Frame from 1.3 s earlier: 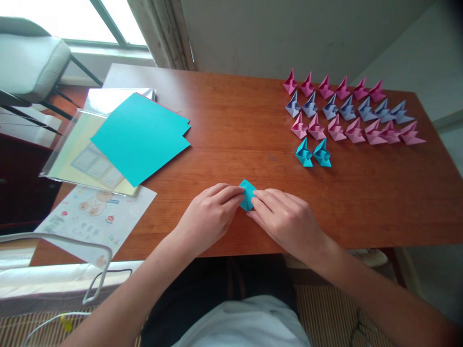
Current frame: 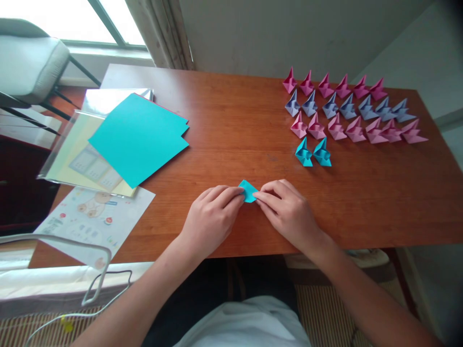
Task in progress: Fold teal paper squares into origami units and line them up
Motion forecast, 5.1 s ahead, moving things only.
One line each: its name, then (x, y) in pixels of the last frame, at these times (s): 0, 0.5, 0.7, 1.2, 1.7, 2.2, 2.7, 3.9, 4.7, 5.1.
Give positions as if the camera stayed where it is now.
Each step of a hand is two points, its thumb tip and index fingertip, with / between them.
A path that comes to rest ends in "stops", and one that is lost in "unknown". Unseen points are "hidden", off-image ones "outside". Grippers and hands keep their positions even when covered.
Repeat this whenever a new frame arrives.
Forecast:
left hand: (239, 203)/(245, 200) (242, 194)/(246, 191) (240, 190)/(244, 186) (239, 197)/(244, 199) (239, 202)/(243, 200) (231, 198)/(234, 201) (232, 196)/(233, 199) (241, 188)/(241, 191) (239, 186)/(240, 186) (238, 188)/(241, 184)
right hand: (260, 199)/(252, 199) (254, 191)/(252, 192) (252, 189)/(252, 192) (256, 198)/(251, 199) (252, 201)/(246, 203) (248, 199)/(245, 201) (247, 196)/(244, 197) (255, 190)/(256, 196) (253, 186)/(256, 191) (249, 184)/(256, 191)

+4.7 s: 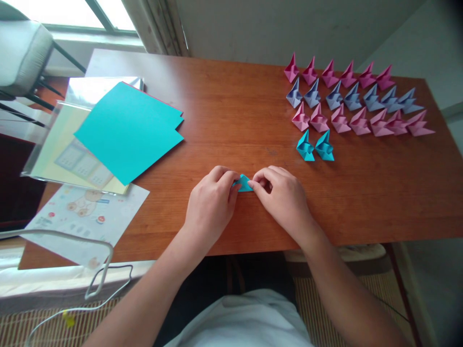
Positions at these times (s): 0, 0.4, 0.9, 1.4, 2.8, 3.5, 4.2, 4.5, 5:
left hand: (237, 182)/(238, 182) (236, 184)/(239, 180) (237, 187)/(242, 181) (261, 217)/(253, 190) (242, 225)/(233, 190) (241, 223)/(231, 190) (251, 219)/(240, 191) (259, 224)/(243, 191) (264, 226)/(248, 190)
right hand: (252, 182)/(255, 187) (248, 180)/(255, 187) (244, 175)/(255, 181) stops

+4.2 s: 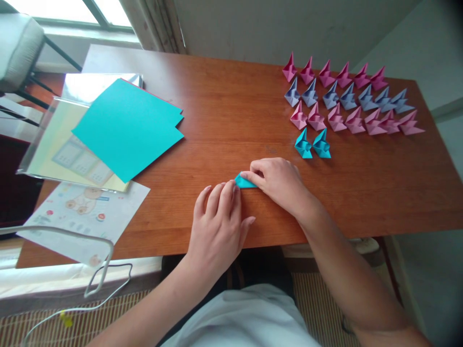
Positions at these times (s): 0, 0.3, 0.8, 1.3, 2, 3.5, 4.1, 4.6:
left hand: (251, 216)/(240, 188) (259, 220)/(243, 188) (263, 222)/(247, 187) (269, 226)/(252, 187) (270, 222)/(255, 184) (239, 184)/(247, 181) (237, 185)/(247, 180) (235, 180)/(242, 174)
right hand: (243, 172)/(255, 181) (243, 172)/(255, 182) (244, 173)/(256, 183) (249, 169)/(261, 184) (250, 171)/(260, 185) (257, 169)/(254, 175) (259, 168)/(255, 174) (261, 165)/(257, 170)

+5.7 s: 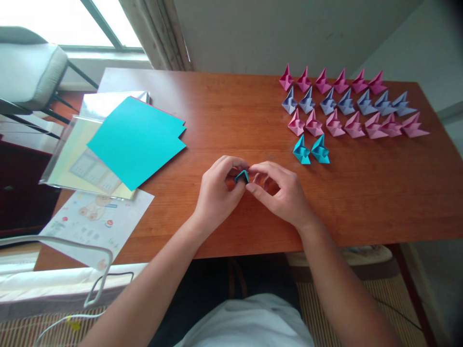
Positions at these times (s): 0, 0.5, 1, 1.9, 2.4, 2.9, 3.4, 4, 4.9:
small folded teal paper: (242, 177) (246, 181) (255, 175) (248, 175) (248, 171) (258, 174) (257, 175) (258, 175) (263, 180)
left hand: (242, 180)/(249, 173) (254, 174)/(247, 170) (251, 171)/(252, 161) (245, 174)/(249, 163) (257, 179)/(251, 165) (261, 179)/(260, 193) (259, 185)/(252, 192) (263, 183)/(254, 189) (259, 172)/(258, 197)
right hand: (246, 187)/(247, 176) (256, 182)/(246, 177) (265, 174)/(251, 167) (263, 175)/(248, 172) (263, 172)/(254, 166) (263, 172)/(262, 175) (261, 174)/(258, 175) (254, 178)/(257, 182) (264, 172)/(265, 181)

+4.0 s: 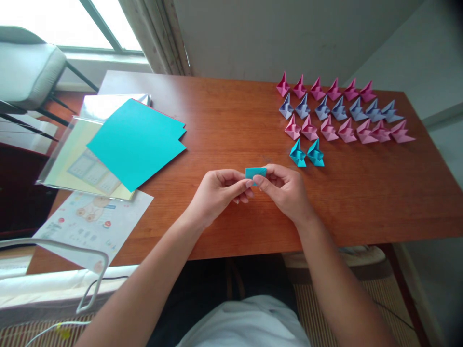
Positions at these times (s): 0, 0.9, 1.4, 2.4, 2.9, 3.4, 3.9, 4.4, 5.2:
small folded teal paper: (256, 176) (260, 182) (259, 190) (249, 174) (249, 181) (249, 181) (254, 188) (249, 178) (248, 176)
left hand: (260, 185)/(252, 191) (257, 174)/(256, 198) (266, 198)/(251, 206) (259, 181)/(247, 186) (251, 174)/(249, 187) (256, 184)/(249, 188) (257, 184)/(255, 195) (258, 183)/(251, 185) (260, 184)/(250, 185)
right hand: (252, 179)/(255, 184) (261, 174)/(263, 182) (253, 180)/(257, 187) (252, 176)/(254, 176) (253, 178)/(254, 176) (253, 179)/(257, 181) (253, 179)/(255, 183) (254, 175)/(256, 175) (252, 178)/(254, 174)

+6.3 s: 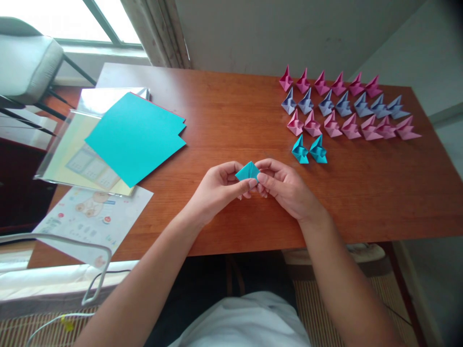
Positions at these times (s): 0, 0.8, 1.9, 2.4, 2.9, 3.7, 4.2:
left hand: (265, 184)/(251, 185) (266, 183)/(251, 184) (257, 174)/(257, 185) (255, 172)/(251, 188) (254, 173)/(250, 188) (263, 179)/(252, 179) (253, 168)/(249, 172)
right hand: (256, 178)/(253, 172) (255, 178)/(252, 172) (260, 176)/(263, 183) (259, 175)/(261, 182) (259, 174)/(259, 167) (254, 176)/(251, 167) (248, 181)/(248, 170)

